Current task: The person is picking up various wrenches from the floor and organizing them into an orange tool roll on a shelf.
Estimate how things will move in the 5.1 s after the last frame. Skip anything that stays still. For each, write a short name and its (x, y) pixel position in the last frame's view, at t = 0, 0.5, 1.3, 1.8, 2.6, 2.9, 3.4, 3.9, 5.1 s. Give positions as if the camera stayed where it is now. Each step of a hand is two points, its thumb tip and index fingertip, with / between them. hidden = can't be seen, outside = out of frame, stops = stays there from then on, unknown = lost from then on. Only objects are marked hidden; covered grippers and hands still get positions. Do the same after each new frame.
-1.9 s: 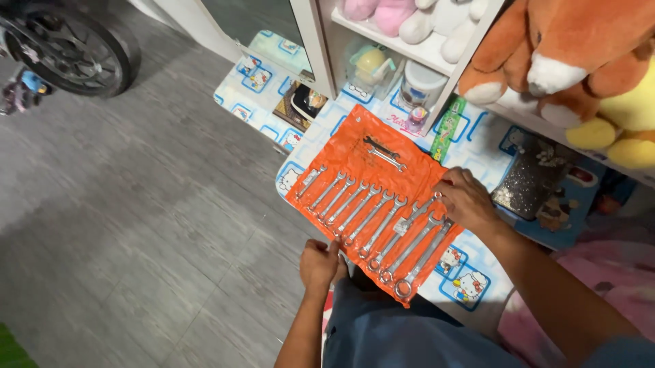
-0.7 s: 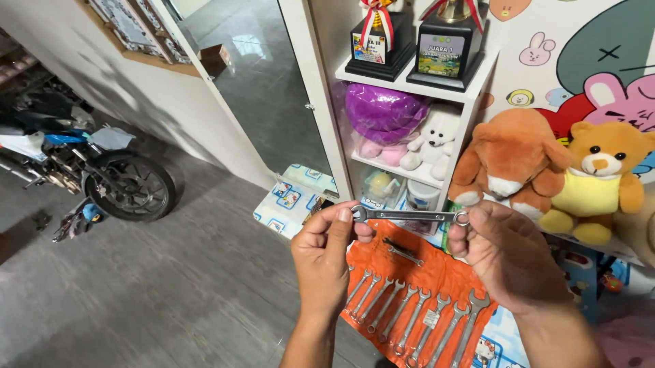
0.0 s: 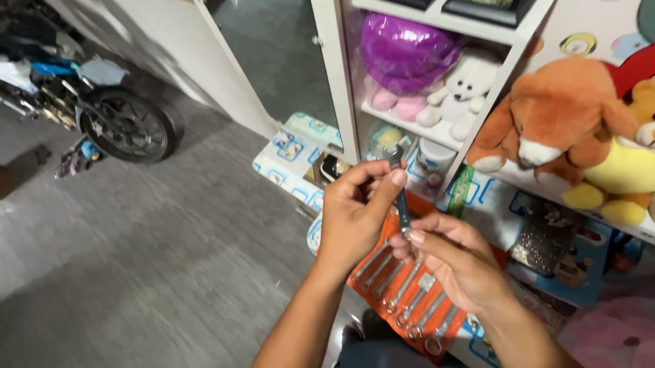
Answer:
small silver combination wrench: (400, 196) (389, 201) (364, 276) (366, 236) (343, 241) (335, 241) (328, 244) (337, 246) (337, 246)
left hand: (396, 173)/(396, 166) (376, 202)/(373, 203) (364, 309)/(370, 313) (348, 283)/(344, 279) (335, 279)/(324, 272) (335, 281)/(324, 273) (336, 281)/(321, 271) (331, 281)/(323, 272) (382, 300)/(360, 271)
right hand: (421, 235)/(412, 229) (431, 203)/(429, 201) (381, 283)/(381, 281) (387, 242)/(378, 240) (362, 238)/(360, 231) (360, 238)/(363, 224) (359, 250)/(351, 236) (374, 273)/(357, 241) (405, 266)/(391, 232)

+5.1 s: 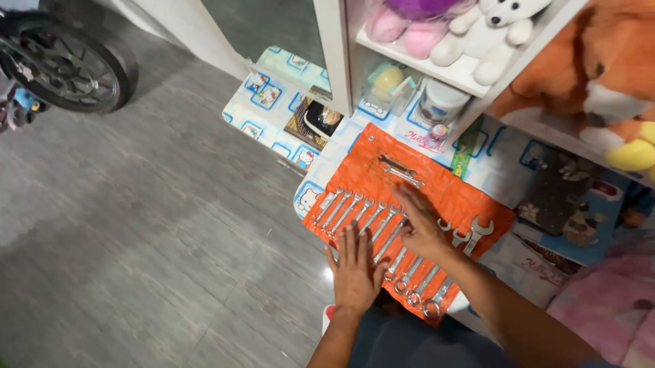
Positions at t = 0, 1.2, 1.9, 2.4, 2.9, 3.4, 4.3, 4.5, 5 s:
silver double open-ended wrench: (404, 177) (410, 226) (452, 233) (456, 254) (439, 251) (395, 260) (407, 271) (401, 271) (381, 255)
left hand: (384, 261)/(360, 232) (389, 239)/(378, 219) (405, 264)/(413, 243) (426, 307)/(403, 262) (407, 300)/(389, 267) (363, 286)/(355, 264) (399, 290)/(395, 284) (393, 288)/(392, 283) (371, 270)/(370, 266)
right hand: (410, 225)/(395, 189) (442, 223)/(434, 221) (527, 225)/(516, 208) (539, 245)/(536, 227) (514, 234)/(508, 218) (448, 250)/(437, 231) (421, 251)/(414, 239) (415, 257)/(408, 245) (393, 237)/(388, 229)

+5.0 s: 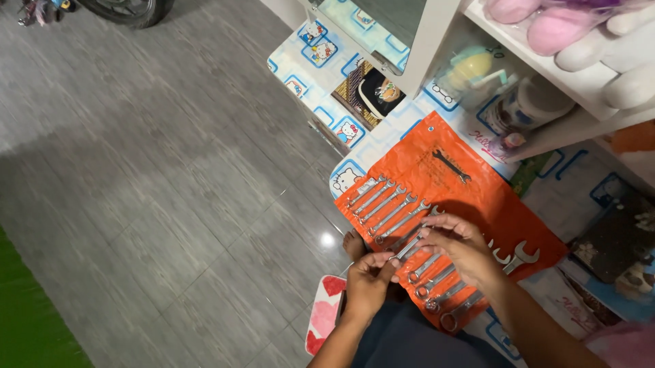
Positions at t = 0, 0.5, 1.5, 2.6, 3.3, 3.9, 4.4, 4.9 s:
silver double open-ended wrench: (408, 247) (446, 198) (439, 172) (434, 171) (420, 197) (426, 172) (433, 170) (427, 170)
left hand: (395, 262)/(395, 256) (409, 271)/(385, 232) (415, 272)/(387, 235) (400, 205)/(395, 193) (403, 190)/(398, 187) (377, 202)/(390, 183) (402, 190)/(411, 178) (403, 194)/(405, 172)
right hand: (427, 233)/(423, 223) (470, 192)/(471, 184) (458, 162)/(460, 155) (451, 161)/(454, 155) (433, 207)/(425, 191) (420, 184)/(431, 147) (434, 171)/(447, 150) (431, 166)/(444, 150)

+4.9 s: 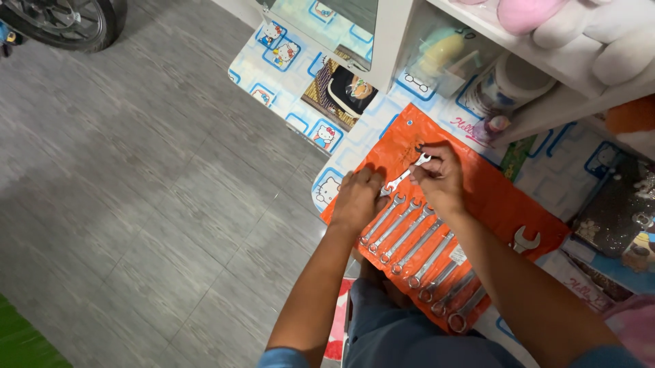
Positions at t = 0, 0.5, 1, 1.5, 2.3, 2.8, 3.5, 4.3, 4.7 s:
silver double open-ended wrench: (407, 173) (414, 171) (403, 173) (395, 187) (389, 192) (390, 192) (385, 192) (375, 210) (369, 215)
left hand: (386, 203)/(385, 179) (385, 199)/(381, 184) (377, 195)/(379, 189) (361, 193)/(374, 179) (360, 206)/(373, 191) (363, 206)/(372, 192) (340, 234)/(319, 234) (358, 238)/(355, 237) (353, 240)/(354, 239)
right hand: (411, 168)/(423, 150) (422, 163)/(432, 148) (408, 164)/(414, 151) (404, 176)/(408, 167) (402, 178)/(405, 171) (396, 179)/(402, 176) (376, 196)/(398, 171) (389, 179)/(405, 182) (381, 188)/(391, 185)

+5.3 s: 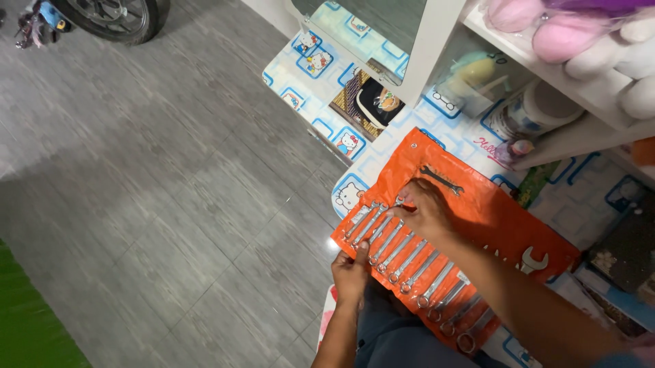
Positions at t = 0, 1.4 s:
right hand: (388, 212)/(404, 197) (446, 172)/(453, 160)

